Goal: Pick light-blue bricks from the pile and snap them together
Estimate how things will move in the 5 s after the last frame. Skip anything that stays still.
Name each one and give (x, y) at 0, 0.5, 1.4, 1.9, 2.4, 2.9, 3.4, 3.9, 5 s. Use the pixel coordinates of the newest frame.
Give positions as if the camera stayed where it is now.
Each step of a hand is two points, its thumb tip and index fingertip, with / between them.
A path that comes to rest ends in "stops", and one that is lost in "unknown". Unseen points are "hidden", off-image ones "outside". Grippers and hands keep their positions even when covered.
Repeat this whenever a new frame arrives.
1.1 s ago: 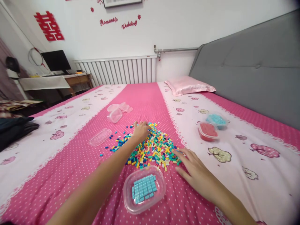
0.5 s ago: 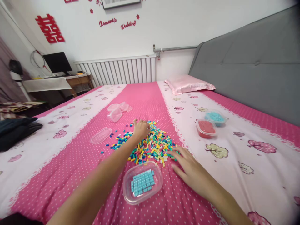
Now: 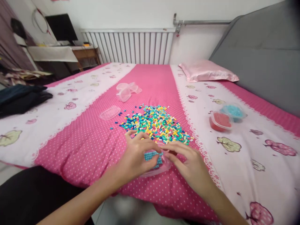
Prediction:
left hand: (155, 152)/(160, 153) (156, 166)/(155, 159) (154, 174)/(152, 174) (155, 174)/(153, 174) (155, 172)/(154, 173) (154, 172)/(153, 173) (153, 169)/(153, 171) (143, 168)/(146, 159) (151, 182)/(148, 165)
right hand: (167, 151)/(161, 148) (164, 158)/(154, 155) (160, 157)/(160, 163) (157, 154)/(161, 164) (154, 158)/(157, 164) (161, 152)/(164, 163) (160, 153)/(163, 163) (161, 156)/(155, 148) (164, 160)/(162, 162)

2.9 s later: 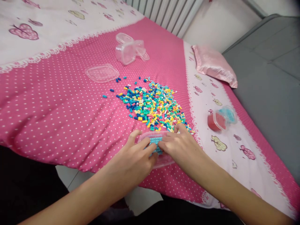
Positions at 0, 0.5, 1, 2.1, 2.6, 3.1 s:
left hand: (154, 159)/(152, 160) (155, 157)/(153, 159) (150, 158)/(151, 147) (152, 172)/(151, 153) (151, 168)/(155, 151) (154, 165)/(151, 156)
right hand: (163, 140)/(165, 151) (162, 141)/(164, 151) (176, 148)/(166, 137) (172, 151)/(166, 151) (171, 151)/(165, 154) (168, 152)/(162, 156)

